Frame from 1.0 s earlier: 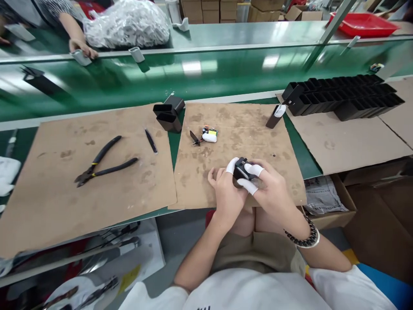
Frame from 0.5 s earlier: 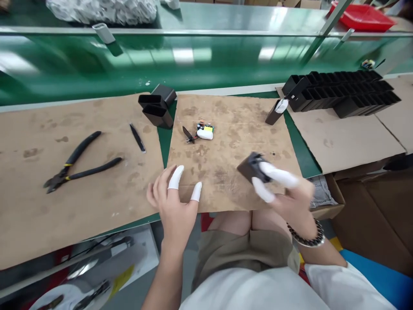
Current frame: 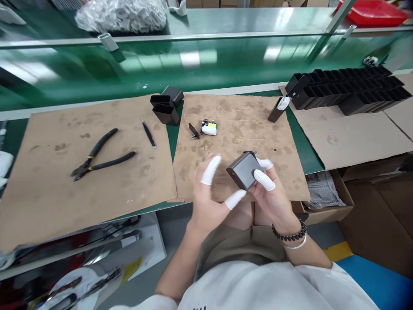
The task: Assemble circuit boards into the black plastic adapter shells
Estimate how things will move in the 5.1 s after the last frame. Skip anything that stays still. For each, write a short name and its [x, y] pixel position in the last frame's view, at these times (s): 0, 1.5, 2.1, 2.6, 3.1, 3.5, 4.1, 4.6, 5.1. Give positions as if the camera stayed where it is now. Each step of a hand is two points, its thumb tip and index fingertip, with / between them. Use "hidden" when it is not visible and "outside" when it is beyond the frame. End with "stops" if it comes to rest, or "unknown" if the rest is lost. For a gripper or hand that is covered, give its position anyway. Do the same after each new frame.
black adapter with plug cover: [245, 171] [222, 64] [240, 61] stops
black plastic adapter shell: [276, 113] [276, 113] [276, 113] [265, 123] [245, 187] [250, 199] [250, 205] [251, 209] [252, 211]
circuit board with white pad and plug cover: [283, 103] [283, 103] [283, 103] [270, 125] [250, 185] [266, 199] [288, 220] [292, 230] [288, 230]
left hand: [238, 187]/[218, 157] [192, 154]/[189, 139] [177, 154]/[181, 147] [249, 176]/[229, 135] [273, 213]/[256, 179] [269, 218]/[262, 194] [280, 232]/[271, 189] [278, 233]/[278, 193] [277, 234]/[281, 195]
right hand: [253, 169]/[255, 164] [235, 75]/[236, 77] [260, 52]/[274, 50] [285, 110]/[287, 115] [272, 183]/[270, 158] [270, 219]/[269, 186] [288, 256]/[304, 204] [294, 273]/[304, 218] [286, 261]/[301, 217]

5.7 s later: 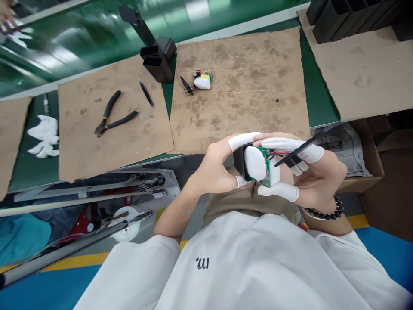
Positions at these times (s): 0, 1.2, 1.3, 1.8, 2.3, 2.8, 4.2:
black plastic adapter shell: [241, 162] [238, 159] [238, 158] [239, 155] [237, 156] [240, 125] [272, 115]
circuit board with white pad and plug cover: [260, 165] [250, 160] [249, 159] [248, 153] [238, 145] hidden hidden
left hand: [262, 185]/[261, 138] [254, 174]/[254, 137] [257, 177]/[254, 139] [252, 170]/[252, 137] [237, 174]/[250, 146] [245, 128]/[235, 107] outside
right hand: [254, 192]/[263, 152] [246, 174]/[245, 147] [244, 174]/[243, 143] [264, 117]/[256, 102] [259, 131]/[246, 119] [239, 120]/[237, 119] [270, 114]/[268, 103]

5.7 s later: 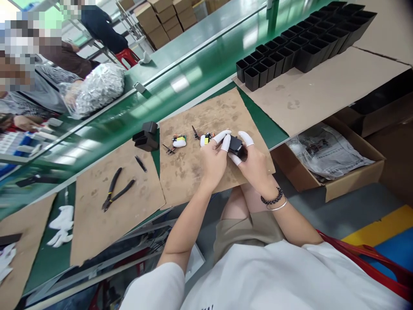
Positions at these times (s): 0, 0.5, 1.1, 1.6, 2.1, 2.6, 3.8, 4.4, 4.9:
black plastic adapter shell: [237, 147] [238, 148] [236, 148] [236, 148] [236, 148] [236, 148] [227, 149] [222, 148] [205, 172]
left hand: [227, 137]/[232, 131] [228, 141]/[231, 134] [227, 139]/[231, 133] [226, 140]/[229, 133] [227, 140]/[229, 134] [226, 140]/[230, 135] [222, 155]/[218, 138] [191, 172]/[191, 164] [231, 174]/[210, 151]
right hand: [233, 153]/[239, 132] [234, 154]/[239, 132] [234, 154]/[237, 133] [234, 154]/[237, 133] [234, 154]/[237, 133] [233, 155]/[236, 133] [234, 153]/[227, 143] [232, 153]/[227, 144] [226, 157]/[220, 157]

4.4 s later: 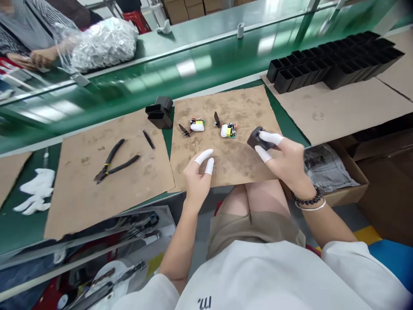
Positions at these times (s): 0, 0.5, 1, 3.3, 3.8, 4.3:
black plastic adapter shell: [259, 139] hidden hidden [148, 37] [218, 58] [180, 79]
left hand: [211, 158]/[212, 150] [262, 168]/[245, 140] [263, 175]/[245, 147] unknown
right hand: [257, 148]/[254, 138] [260, 150]/[250, 149] [264, 148]/[256, 159] [212, 90]/[205, 90] [224, 68]/[231, 52] [229, 135]/[226, 127]

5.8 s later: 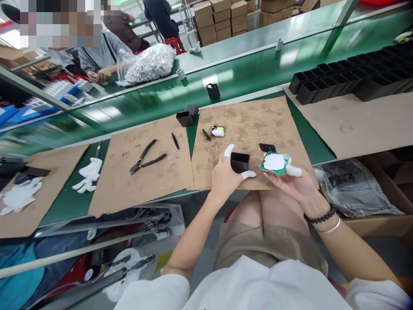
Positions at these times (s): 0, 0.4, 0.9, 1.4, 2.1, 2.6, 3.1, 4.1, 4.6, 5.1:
circuit board with white pad and plug cover: [274, 164] [267, 164] [274, 172] [275, 173] [277, 163] [278, 178] [292, 163] [285, 174] [289, 178] [284, 179]
black plastic adapter shell: [239, 162] [246, 167] [256, 169] [258, 169] [249, 158] [249, 158] [249, 158] [261, 172] [266, 175] [265, 176]
left hand: [252, 172]/[230, 145] [250, 171]/[244, 154] [258, 171]/[253, 157] [262, 172]/[258, 158] [254, 170]/[241, 141] [264, 167]/[269, 165] unknown
right hand: [277, 165]/[272, 159] [258, 173]/[273, 152] [260, 186]/[281, 161] [259, 186]/[284, 162] [268, 178]/[281, 150] [271, 195]/[277, 165] [285, 176]/[297, 152] [273, 190]/[284, 162] [276, 194]/[289, 163] [272, 194]/[284, 164]

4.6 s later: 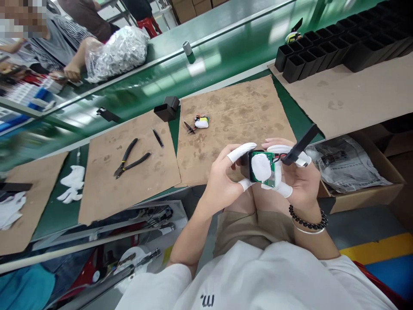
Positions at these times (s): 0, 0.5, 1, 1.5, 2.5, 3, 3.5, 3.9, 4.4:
circuit board with white pad and plug cover: [264, 168] [261, 169] [258, 172] [247, 161] [242, 150] [239, 149] hidden hidden hidden
black plastic adapter shell: [248, 165] [247, 166] [246, 169] [239, 160] [237, 151] [236, 152] [234, 148] [233, 143] [245, 136]
left hand: [252, 174]/[257, 146] [253, 176]/[258, 149] [253, 177]/[258, 152] [252, 172]/[244, 146] [244, 165]/[237, 140] [245, 162]/[234, 140] [237, 157]/[230, 140] [208, 160]/[199, 148] [211, 159]/[206, 148]
right hand: [258, 184]/[269, 150] [256, 184]/[265, 151] [257, 181]/[260, 158] [248, 166]/[243, 146] [244, 145]/[236, 124] [246, 140]/[235, 130] [236, 151]/[234, 144] [241, 148]/[234, 138] [246, 144]/[244, 140]

